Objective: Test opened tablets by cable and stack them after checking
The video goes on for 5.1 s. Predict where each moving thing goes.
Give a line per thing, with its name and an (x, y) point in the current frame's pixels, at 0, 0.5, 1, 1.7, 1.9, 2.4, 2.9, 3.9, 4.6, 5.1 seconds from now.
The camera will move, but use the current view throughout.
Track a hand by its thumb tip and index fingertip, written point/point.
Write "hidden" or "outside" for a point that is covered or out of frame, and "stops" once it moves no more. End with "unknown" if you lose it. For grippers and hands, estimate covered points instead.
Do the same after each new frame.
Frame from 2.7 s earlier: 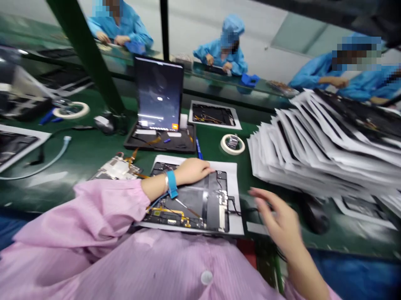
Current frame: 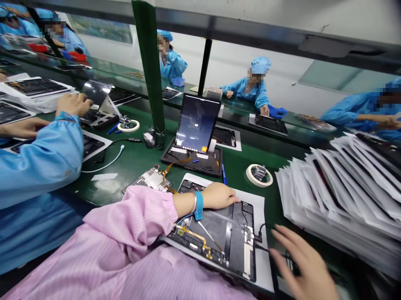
opened black tablet on white foam sheet: (212, 232) (212, 232) (212, 232) (212, 232) (212, 232) (212, 232) (212, 232) (208, 216) (247, 138) (253, 142)
blue pen-like tool: (224, 174) (224, 174) (247, 167) (280, 232) (277, 231) (286, 232) (225, 171) stops
orange flex ribbon cable: (178, 195) (178, 195) (178, 195) hidden hidden hidden hidden (195, 157) hidden hidden
left hand: (241, 200)/(230, 202) (237, 190)/(234, 189) (178, 144)/(173, 142) (196, 214)/(195, 203) (194, 211)/(193, 204) (192, 202)/(190, 206) (200, 193)/(196, 195) (203, 158)/(200, 161) (198, 146)/(197, 151) (219, 173)/(219, 169)

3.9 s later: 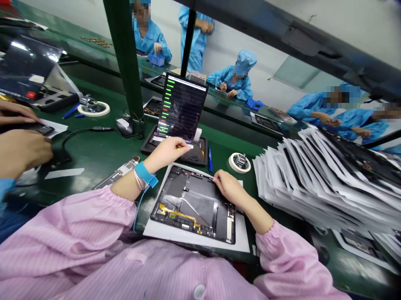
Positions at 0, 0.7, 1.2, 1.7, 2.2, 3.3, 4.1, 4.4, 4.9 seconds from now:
opened black tablet on white foam sheet: (195, 204) (232, 127) (239, 131) (223, 131) (206, 123) stops
opened black tablet on white foam sheet: (360, 163) (360, 163) (360, 163) (360, 163) (380, 169) outside (210, 202) (194, 202) (192, 206)
orange flex ribbon cable: (182, 147) hidden hidden hidden hidden hidden (165, 139) (180, 163) (176, 179)
left hand: (191, 148)/(187, 151) (185, 135)/(184, 140) (206, 162)/(206, 158) (233, 145)/(233, 141) (380, 168)/(373, 167) outside (176, 146)/(174, 146) (187, 159)/(185, 162) (180, 182)/(182, 185)
right hand: (214, 179)/(215, 182) (251, 119)/(255, 119) outside (400, 199)/(398, 177) outside/(400, 193) outside (240, 199)/(236, 188) (232, 200)/(231, 188) (183, 191)/(183, 191)

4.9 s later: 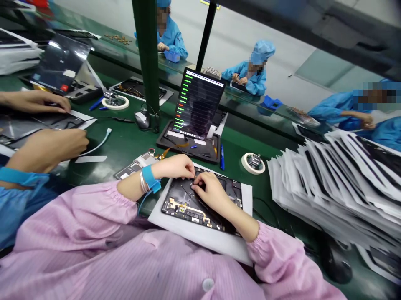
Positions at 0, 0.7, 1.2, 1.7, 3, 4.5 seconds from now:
opened black tablet on white foam sheet: (202, 200) (202, 200) (202, 200) (202, 200) (206, 204) (213, 213)
black cable with straight plug: hidden hidden hidden hidden (248, 213) (259, 221)
left hand: (193, 177)/(195, 179) (189, 183)/(192, 185) (200, 176)/(200, 171) (211, 139)/(210, 126) (229, 179)/(223, 180) (239, 185)/(225, 187)
right hand: (195, 186)/(196, 186) (196, 185)/(197, 186) (201, 180)/(200, 181) (210, 181)/(208, 183) (253, 215)/(246, 212) (261, 223)/(258, 211)

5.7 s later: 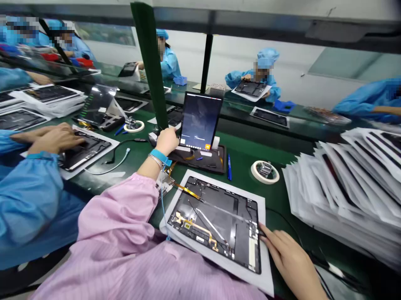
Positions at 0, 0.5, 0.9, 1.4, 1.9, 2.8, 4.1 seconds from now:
black cable with angled plug: (271, 210) (271, 210) (271, 210) (271, 210) (271, 210) (271, 210) (270, 235)
left hand: (181, 140)/(183, 135) (185, 142)/(179, 138) (198, 150)/(197, 140) (201, 148)/(201, 135) (219, 157)/(220, 151) (245, 199)/(234, 202) (244, 199)/(233, 201)
right hand: (263, 242)/(259, 224) (264, 243)/(260, 224) (265, 243)/(261, 224) (264, 243)/(261, 223) (266, 240)/(260, 225) (273, 230)/(265, 217) (264, 237)/(264, 233)

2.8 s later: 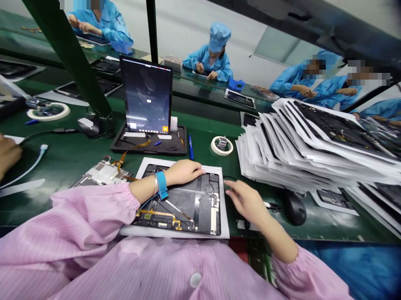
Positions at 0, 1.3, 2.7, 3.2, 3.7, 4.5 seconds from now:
black cable with angled plug: (227, 179) (225, 194) (223, 199) (223, 199) (223, 199) (224, 196)
black cable with straight plug: (227, 193) hidden (223, 209) stops
right hand: (228, 189)/(222, 181) (221, 197)/(222, 194) unknown

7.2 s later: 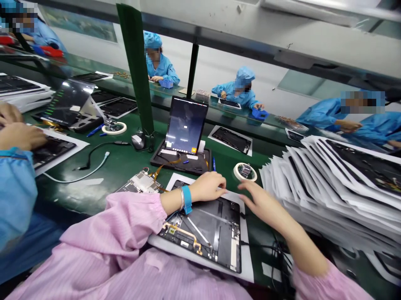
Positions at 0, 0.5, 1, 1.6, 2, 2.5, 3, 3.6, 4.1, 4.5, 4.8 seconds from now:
opened black tablet on white foam sheet: (202, 227) (202, 227) (202, 227) (202, 227) (202, 227) (202, 227) (193, 220) (199, 186) (241, 145) stops
opened black tablet on white foam sheet: (231, 139) (231, 139) (231, 139) (231, 139) (231, 139) (231, 139) (231, 139) (231, 139) (231, 139) (209, 130) (236, 106)
blue pen-like tool: (214, 163) (226, 169) (269, 222) (261, 225) (268, 216) (215, 168) stops
orange flex ribbon cable: (172, 195) (172, 195) (172, 195) hidden hidden hidden (187, 184) (173, 145) (183, 150) (181, 156) (180, 155)
left hand: (228, 191)/(222, 189) (165, 144)/(163, 141) (188, 164)/(184, 164) (189, 209)/(185, 204) (181, 203)/(181, 205) (183, 202)/(183, 205) (190, 187)/(188, 189) (179, 145)/(178, 146) (188, 155)/(188, 157) (190, 160)/(191, 161) (189, 159)/(190, 160)
right hand: (240, 196)/(236, 190) (227, 165)/(221, 163) (251, 204)/(249, 203) (239, 215)/(241, 221) (241, 204)/(241, 206) (241, 163)/(242, 162) (210, 192)/(215, 191) (229, 167)/(231, 170) (242, 131)/(246, 130) (213, 129)/(216, 130) (256, 106)/(257, 105)

